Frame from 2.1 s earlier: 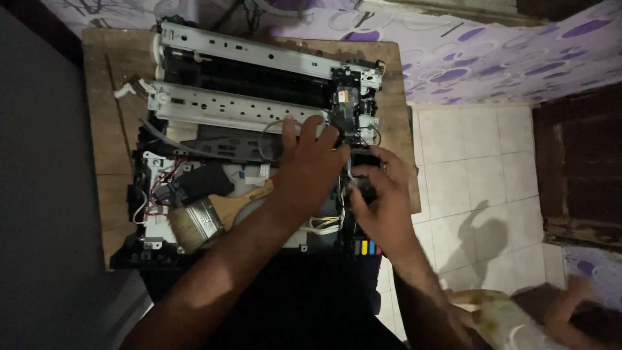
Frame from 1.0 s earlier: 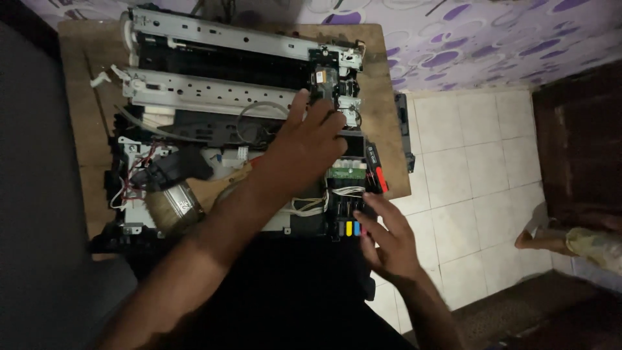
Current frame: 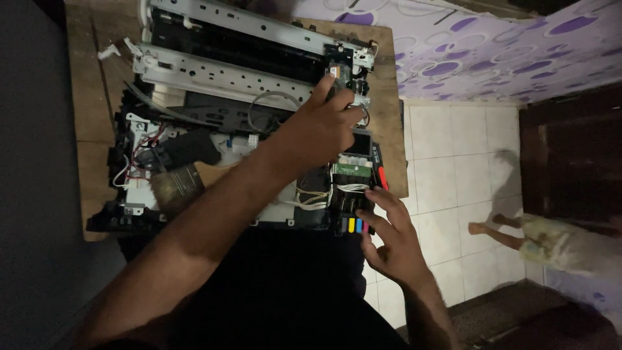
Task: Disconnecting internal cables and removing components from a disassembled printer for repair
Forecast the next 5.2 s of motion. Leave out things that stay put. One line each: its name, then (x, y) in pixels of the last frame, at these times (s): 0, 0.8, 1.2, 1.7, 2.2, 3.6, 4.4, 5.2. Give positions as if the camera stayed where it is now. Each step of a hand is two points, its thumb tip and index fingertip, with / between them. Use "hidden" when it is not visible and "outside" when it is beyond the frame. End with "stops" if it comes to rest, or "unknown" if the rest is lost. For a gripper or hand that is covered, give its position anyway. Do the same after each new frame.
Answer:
left hand: (346, 134)/(345, 133) (330, 143)/(339, 138) (341, 143)/(343, 138) (357, 153)/(348, 142) (349, 148)/(347, 143) (336, 147)/(347, 130) (334, 128)/(337, 78) (335, 123)/(324, 62)
right hand: (366, 229)/(356, 212) (345, 225)/(366, 174) (356, 225)/(358, 212) (360, 230)/(365, 216) (356, 226)/(360, 213) (341, 209)/(344, 160) (326, 183)/(338, 148) (323, 179)/(334, 147)

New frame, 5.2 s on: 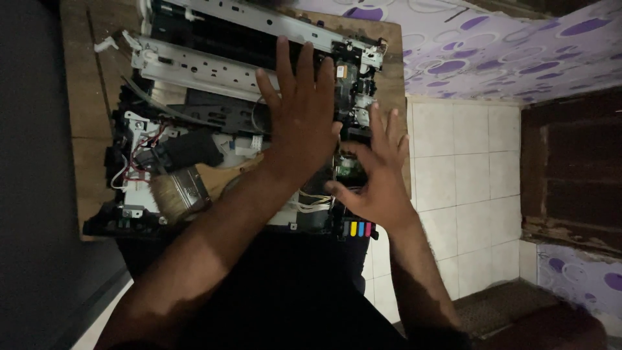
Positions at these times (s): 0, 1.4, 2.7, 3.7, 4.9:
left hand: (338, 124)/(329, 62) (324, 117)/(319, 69) (357, 293)/(305, 292) (489, 284)/(481, 289) (149, 161)/(138, 158)
right hand: (325, 183)/(336, 151) (315, 169)/(333, 134) (344, 294)/(346, 261) (260, 75)/(270, 70) (445, 157)/(432, 135)

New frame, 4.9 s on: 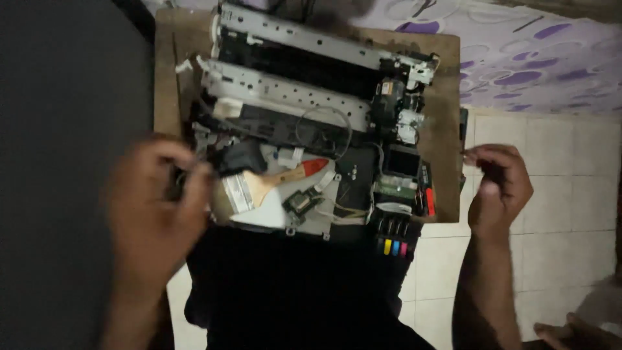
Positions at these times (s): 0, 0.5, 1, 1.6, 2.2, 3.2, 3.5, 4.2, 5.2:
left hand: (199, 167)/(191, 164) (153, 175)/(127, 150) (145, 216)/(121, 185) (204, 231)/(185, 212) (160, 231)/(162, 185) (172, 148)/(175, 140) (171, 144)/(176, 125) (131, 142)/(178, 108) (190, 140)/(184, 111)
right hand: (488, 182)/(478, 156) (457, 173)/(449, 159) (471, 179)/(456, 166) (496, 209)/(468, 172) (500, 210)/(461, 173) (407, 106)/(438, 69) (474, 151)/(486, 112) (412, 177)/(422, 158) (397, 172)/(400, 169)

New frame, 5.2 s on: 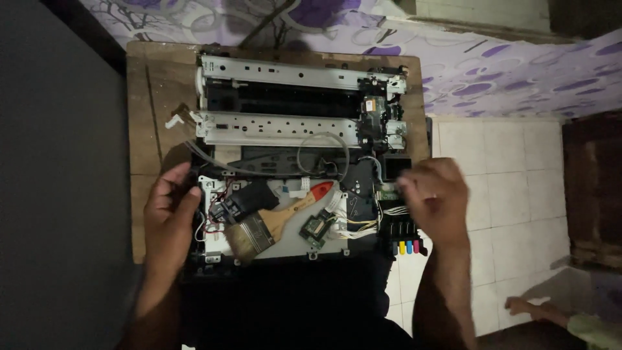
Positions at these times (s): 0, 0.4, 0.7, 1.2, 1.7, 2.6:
left hand: (200, 193)/(187, 166) (199, 194)/(189, 167) (200, 195)/(188, 168) (201, 195)/(190, 167) (200, 191)/(187, 163) (216, 212)/(205, 184)
right hand: (397, 180)/(400, 176) (347, 174)/(348, 174) (345, 177)/(343, 173) (350, 182)/(352, 176) (443, 187)/(444, 187) (354, 117)/(375, 68)

